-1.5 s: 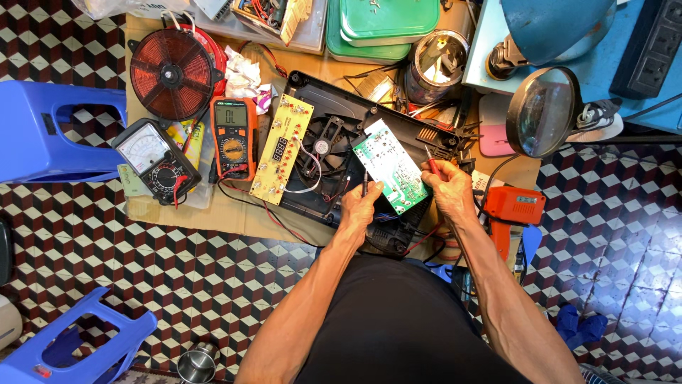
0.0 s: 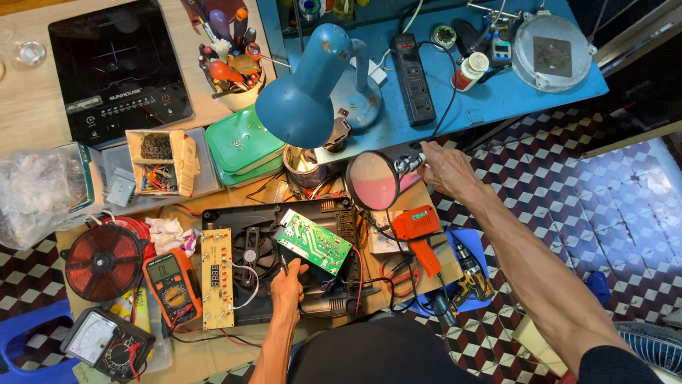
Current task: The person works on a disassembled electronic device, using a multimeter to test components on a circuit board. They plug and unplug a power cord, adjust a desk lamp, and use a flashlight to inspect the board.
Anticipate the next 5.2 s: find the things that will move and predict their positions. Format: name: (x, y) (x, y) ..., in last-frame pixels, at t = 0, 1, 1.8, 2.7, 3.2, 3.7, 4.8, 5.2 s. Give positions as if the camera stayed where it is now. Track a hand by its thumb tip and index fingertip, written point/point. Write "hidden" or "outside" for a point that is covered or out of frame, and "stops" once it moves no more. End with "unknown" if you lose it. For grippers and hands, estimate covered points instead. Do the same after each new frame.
green circuit board: (313, 242) (311, 244) (314, 245) (312, 248) (312, 245) (305, 241) (296, 253) (289, 251)
blue desk lamp: (306, 94) (310, 90) (322, 104) (310, 118) (315, 142) (273, 151) stops
black and gold flashlight: (338, 133) (338, 133) (394, 129) (375, 133) (375, 133) (375, 133) (344, 280) (327, 276)
black multimeter probe: (285, 267) (297, 265) (286, 267) (282, 273) (287, 261) (272, 271) (273, 273) (264, 273)
left hand: (296, 260)/(306, 266) (305, 256)/(311, 271) (294, 255)/(302, 273) (289, 262)/(296, 265) (295, 251)/(304, 261) (281, 262)/(289, 267) (288, 261)/(288, 264) (279, 262)/(281, 264)
right hand: (418, 164)/(418, 148) (330, 8)/(326, 11) (384, 134)/(392, 119) (339, 8)/(344, 70) (325, 46)/(337, 93) (381, 79)/(384, 81) (339, 293)/(361, 272) (316, 285)/(339, 267)

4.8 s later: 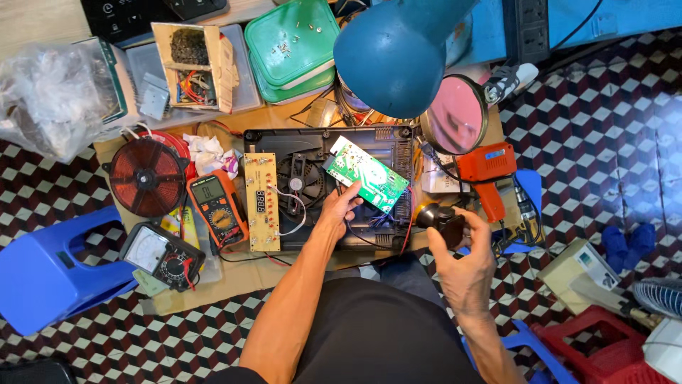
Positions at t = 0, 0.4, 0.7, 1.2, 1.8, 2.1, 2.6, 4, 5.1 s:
green circuit board: (367, 175) (362, 173) (364, 171) (363, 169) (351, 173) (334, 179) (328, 181) (331, 179) (335, 180)
black and gold flashlight: (441, 221) (417, 212) (411, 203) (414, 200) (391, 211) (402, 204) (406, 210) (408, 213) (367, 222)
black multimeter probe: (341, 193) (335, 193) (335, 192) (333, 193) (325, 205) (317, 217) stops
left hand: (358, 183)/(356, 185) (351, 184)/(351, 186) (352, 184)/(352, 183) (352, 183)/(353, 182) (340, 190)/(343, 187) (325, 196)/(327, 198) (321, 198)/(322, 200) (323, 198)/(322, 203) (328, 203)/(329, 201)
right hand: (432, 233)/(460, 214) (406, 221)/(434, 204) (400, 215)/(428, 194) (400, 212)/(430, 188) (378, 225)/(407, 199) (394, 219)/(422, 199) (403, 222)/(430, 209) (407, 225)/(433, 214) (369, 240)/(393, 212)

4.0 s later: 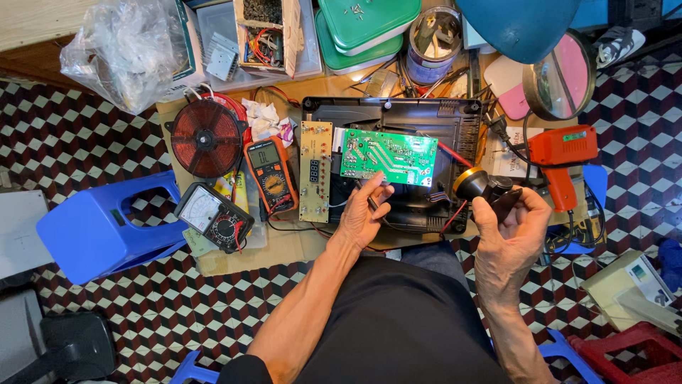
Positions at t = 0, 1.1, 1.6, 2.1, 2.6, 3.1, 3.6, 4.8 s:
black and gold flashlight: (485, 192) (441, 197) (460, 192) (477, 194) (482, 194) (484, 194) (487, 195) (488, 197)
right hand: (479, 206)/(509, 196) (440, 217)/(467, 190) (454, 213)/(484, 191) (473, 212)/(504, 196) (477, 212)/(508, 196) (478, 213)/(510, 198) (481, 212)/(511, 201) (484, 212)/(513, 200)

